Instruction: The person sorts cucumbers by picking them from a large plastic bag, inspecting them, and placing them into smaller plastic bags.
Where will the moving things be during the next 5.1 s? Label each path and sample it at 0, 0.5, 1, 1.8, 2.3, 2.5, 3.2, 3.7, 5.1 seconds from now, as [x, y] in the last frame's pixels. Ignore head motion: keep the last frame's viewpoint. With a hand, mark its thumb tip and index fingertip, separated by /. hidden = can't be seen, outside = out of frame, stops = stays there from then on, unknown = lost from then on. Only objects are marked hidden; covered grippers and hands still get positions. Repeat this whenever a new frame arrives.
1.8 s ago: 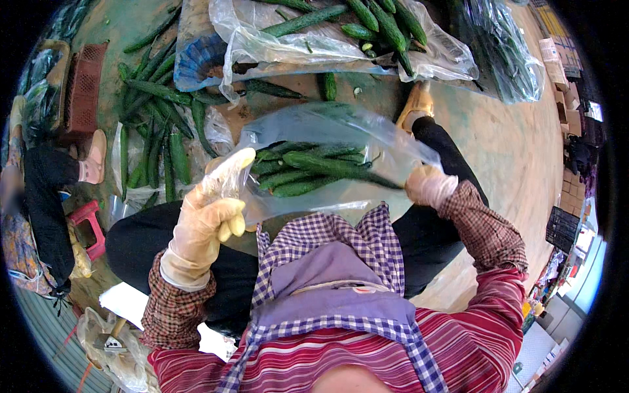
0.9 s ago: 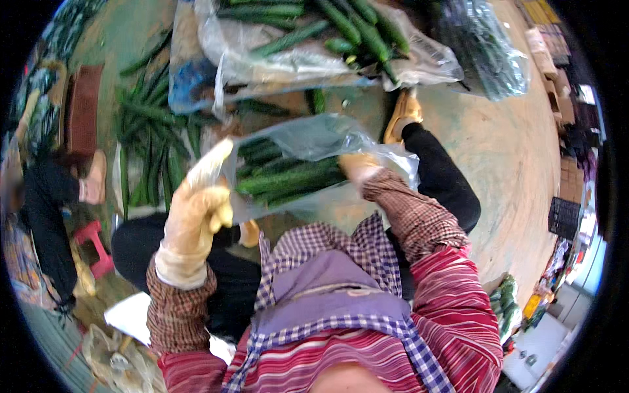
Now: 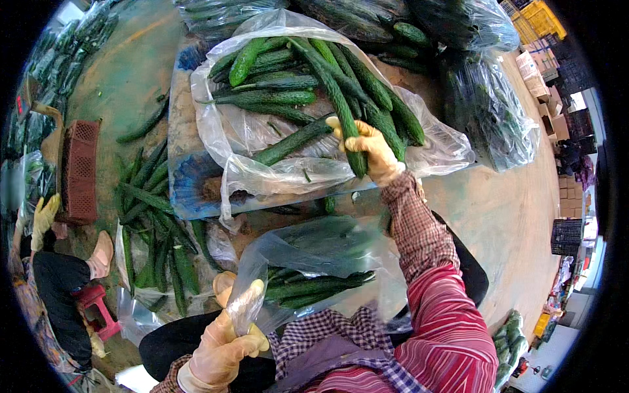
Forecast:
small clear bag of cucumbers: [314, 270] [314, 266] [331, 266] [309, 265] [310, 266] [311, 271] [303, 257] [322, 243] [139, 222]
slender green cucumber: [341, 110] [269, 116] [205, 170] stops
long dark cucumber: [293, 142] [293, 142] [342, 130] [303, 276] hidden hidden hidden hidden hidden
bumpy tapered cucumber: [339, 74] [339, 74] [339, 74] [339, 74] [302, 89] [323, 117] stops
thick green cucumber: [368, 79] [368, 79] [368, 79] [368, 79] [368, 79] [368, 68] [380, 136] [337, 320] hidden
left hand: [260, 346]/[256, 294] [263, 344]/[258, 292] [256, 339]/[252, 282] [218, 308]/[219, 264] [233, 319]/[230, 266] [234, 319]/[229, 270] [234, 302]/[229, 258] [218, 313]/[230, 298] [95, 326]/[95, 320]
right hand: [351, 145]/[336, 126] [282, 124]/[277, 111] [371, 147]/[353, 147] [321, 275]/[303, 257] [313, 142]/[318, 118] [365, 90]/[380, 74] [356, 146]/[346, 134] [413, 259]/[411, 239] [290, 231]/[288, 218]

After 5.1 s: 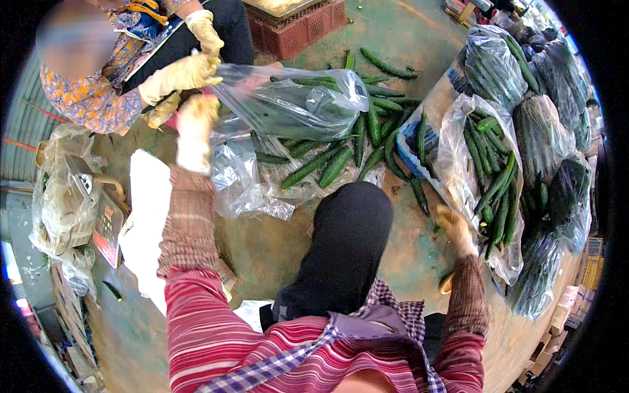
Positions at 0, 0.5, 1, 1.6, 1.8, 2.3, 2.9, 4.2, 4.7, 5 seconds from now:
small clear bag of cucumbers: [300, 101] outside stops
empty small clear plastic bag: [234, 177] [228, 167] [438, 282] [482, 253] [483, 302] [415, 251] stops
thick green cucumber: [503, 222] [503, 222] [503, 222] [503, 222] [503, 222] [503, 222] [490, 204] [468, 189] [466, 186] [484, 186]
long green cucumber: hidden hidden hidden hidden hidden [512, 223] [512, 223] [510, 217] [492, 202] [481, 170]
left hand: [210, 104]/[216, 102] [267, 176]/[264, 178] [469, 172]/[455, 173] [504, 194]/[498, 205] [525, 263]/[519, 259] [413, 255]/[427, 243] [470, 197]/[462, 187] [454, 180]/[451, 164] [457, 176]/[459, 159] [471, 188]/[476, 155]
right hand: [440, 217]/[439, 211] [446, 275]/[447, 268] [426, 261]/[418, 245] [489, 287]/[495, 287] [492, 318]/[537, 291] [416, 292]/[424, 276] [467, 212]/[485, 218] [497, 232]/[509, 230] [485, 219]/[475, 211] [491, 202]/[494, 207]

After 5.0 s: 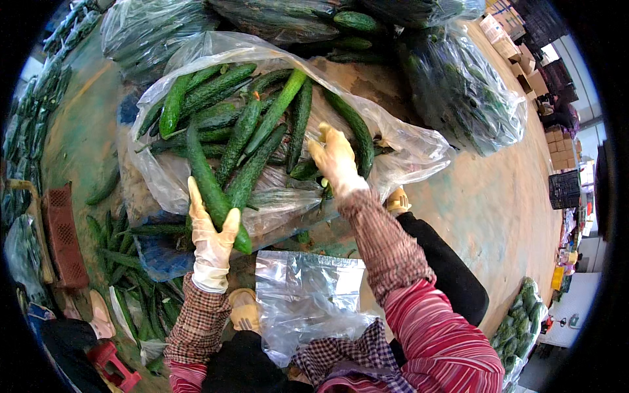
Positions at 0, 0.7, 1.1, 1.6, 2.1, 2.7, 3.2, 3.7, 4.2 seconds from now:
bumpy tapered cucumber: [239, 138] [239, 138] [239, 138] [243, 181] [231, 211] [160, 315] hidden hidden hidden
thick green cucumber: [254, 169] [179, 258] [139, 280] hidden hidden hidden hidden hidden hidden
long green cucumber: [211, 187] [160, 285] hidden hidden hidden hidden hidden hidden hidden
slim dark cucumber: [299, 123] [226, 226] [197, 205] [150, 183] [125, 260] hidden hidden hidden hidden
light green cucumber: [278, 106] [278, 106] [278, 106] [294, 108] [272, 119] [116, 273] [123, 265] hidden hidden
smooth dark cucumber: hidden [245, 113] [245, 113] [245, 113] [245, 113] [245, 113] [188, 152] [191, 185] [132, 253]
left hand: [239, 211]/[191, 177] [173, 319]/[188, 274] [142, 298]/[127, 299] [180, 212]/[151, 196] [143, 276]/[128, 268] [137, 306]/[138, 285] [181, 223]/[163, 207] [148, 303]/[133, 299] [133, 320]/[127, 316]
right hand: [303, 142]/[319, 129] [221, 272]/[224, 237] [251, 146]/[281, 123] [270, 130]/[299, 112] [293, 138]/[288, 138] [164, 253]/[165, 249] [229, 155]/[205, 127] [221, 186]/[211, 163] [178, 126]/[173, 119]

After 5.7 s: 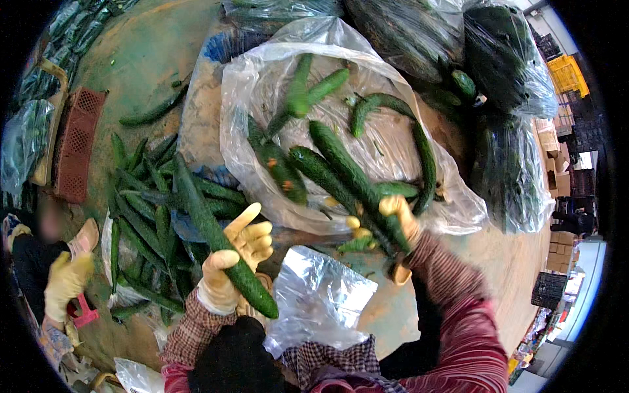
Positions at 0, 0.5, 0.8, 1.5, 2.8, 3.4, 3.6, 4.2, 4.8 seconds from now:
straight green cucumber: [221, 241] [214, 233] [223, 281] [88, 265] [95, 264] [89, 263] [36, 249] hidden hidden
plump dark cucumber: [329, 182] [248, 184] [207, 207] [76, 244] [87, 246] [78, 244] [42, 238] hidden hidden
large bumpy cucumber: [354, 177] [304, 169] [193, 229] [201, 218] [218, 212] [224, 216] [226, 213] [139, 253] hidden
cucumber with orange blemishes: [275, 162] [275, 162] [275, 162] [275, 162] [275, 162] [275, 162] [275, 162] [263, 151] [352, 142]
left hand: [232, 258]/[253, 209] [234, 264]/[244, 192] [209, 253]/[222, 212] [73, 253]/[66, 228] [78, 252]/[76, 227] [68, 253]/[65, 224] [45, 256]/[55, 212] [127, 238]/[114, 223] [243, 244]/[248, 233]
right hand: [381, 206]/[345, 208] [285, 250]/[275, 197] [244, 274]/[243, 196] [223, 263]/[200, 238] [245, 244]/[219, 230] [245, 259]/[220, 230] [244, 257]/[221, 226] [278, 187]/[285, 143] [341, 201]/[355, 183]

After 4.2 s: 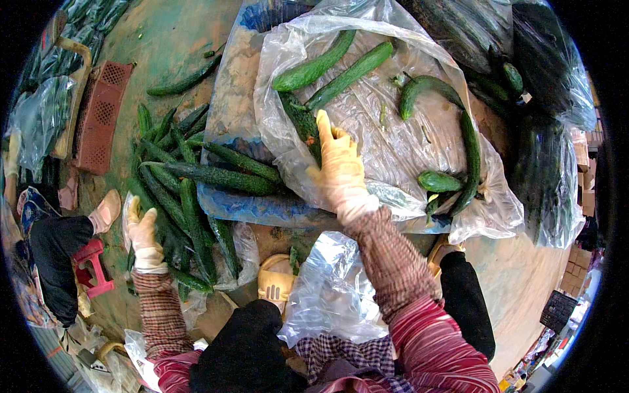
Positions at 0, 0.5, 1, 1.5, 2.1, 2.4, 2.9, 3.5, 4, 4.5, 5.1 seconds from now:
large clear plastic bag: [378, 123] [378, 123] [378, 123] [378, 123] [378, 123] [378, 123] [378, 123] [378, 123] [384, 121] [387, 143] [358, 144]
slender green cucumber: [246, 164] [246, 164] [231, 169] [156, 180] hidden hidden hidden hidden hidden hidden hidden
smooth dark cucumber: [224, 178] [224, 178] [227, 186] [144, 223] hidden hidden hidden hidden hidden hidden hidden
cucumber with orange blemishes: [305, 126] [405, 123] [366, 175] [233, 207] [184, 212] hidden hidden hidden hidden hidden hidden
slender green cucumber: [351, 75] [351, 75] [351, 75] [351, 75] [351, 75] [351, 75] [365, 91] [384, 140] stops
long green cucumber: hidden hidden hidden hidden hidden hidden hidden [368, 151] [434, 150] [448, 111] [403, 146]
left hand: [150, 211]/[138, 195] [275, 224]/[283, 213] [207, 195]/[209, 172] [156, 232]/[155, 196] [180, 214]/[188, 199] [184, 193]/[173, 165] [193, 147]/[179, 136] [282, 110]/[291, 71] [260, 17]/[265, 28] [266, 112]/[266, 61] [255, 27]/[258, 29]
right hand: [317, 165]/[328, 119] [386, 186]/[403, 169] [389, 226]/[391, 223] [277, 252]/[273, 233] [254, 254]/[241, 229] [341, 97]/[375, 84] [358, 112]/[370, 97] [366, 167]/[357, 143] [421, 196]/[415, 165] [453, 121]/[435, 104] [391, 179]/[396, 152]

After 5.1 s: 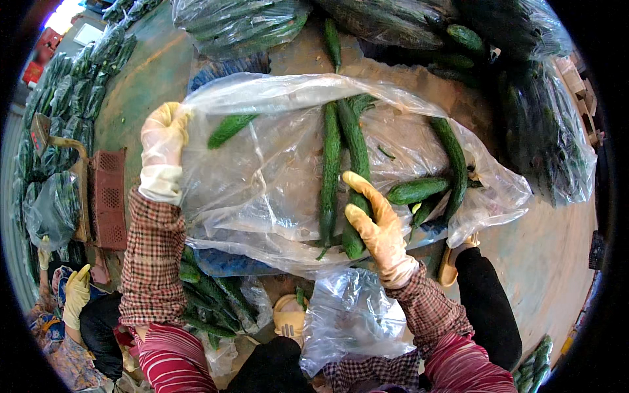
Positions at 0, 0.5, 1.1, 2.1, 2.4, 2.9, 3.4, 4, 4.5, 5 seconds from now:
large clear plastic bag: [334, 172] [341, 169] [335, 160] [335, 160] [335, 160] [335, 160] [331, 161] [362, 174] stops
slender green cucumber: [329, 172] [329, 172] [329, 172] [329, 172] [329, 172] [329, 172] [329, 172] [335, 155] [245, 368] [213, 382]
long green cucumber: [357, 172] [271, 152] stops
long curved dark cucumber: [455, 165] [455, 165] [487, 180] [345, 130] [345, 130] [338, 126] [380, 155] [433, 198] stops
smooth tapered cucumber: [418, 190] [418, 190] [443, 181] [270, 233] [260, 218] [267, 178] [306, 163] [309, 157] hidden hidden
broken cucumber piece: [425, 210] [425, 210] [425, 210] [480, 241] [407, 202] [369, 187] stops
left hand: [186, 110]/[189, 110] [176, 93]/[174, 77] [406, 202]/[414, 165] [252, 275]/[270, 257] [270, 259]/[260, 235] [266, 234]/[248, 202] [288, 209]/[289, 175] [268, 231]/[274, 215] outside/[282, 344] [256, 390]/[205, 362]
right hand: [351, 210]/[354, 178] [361, 238]/[365, 205] [493, 194]/[483, 192] [499, 280]/[489, 269] [451, 249]/[434, 239] [356, 139]/[348, 117] [343, 104]/[333, 92] [320, 206]/[329, 186] [316, 390]/[300, 373] outside/[258, 390]

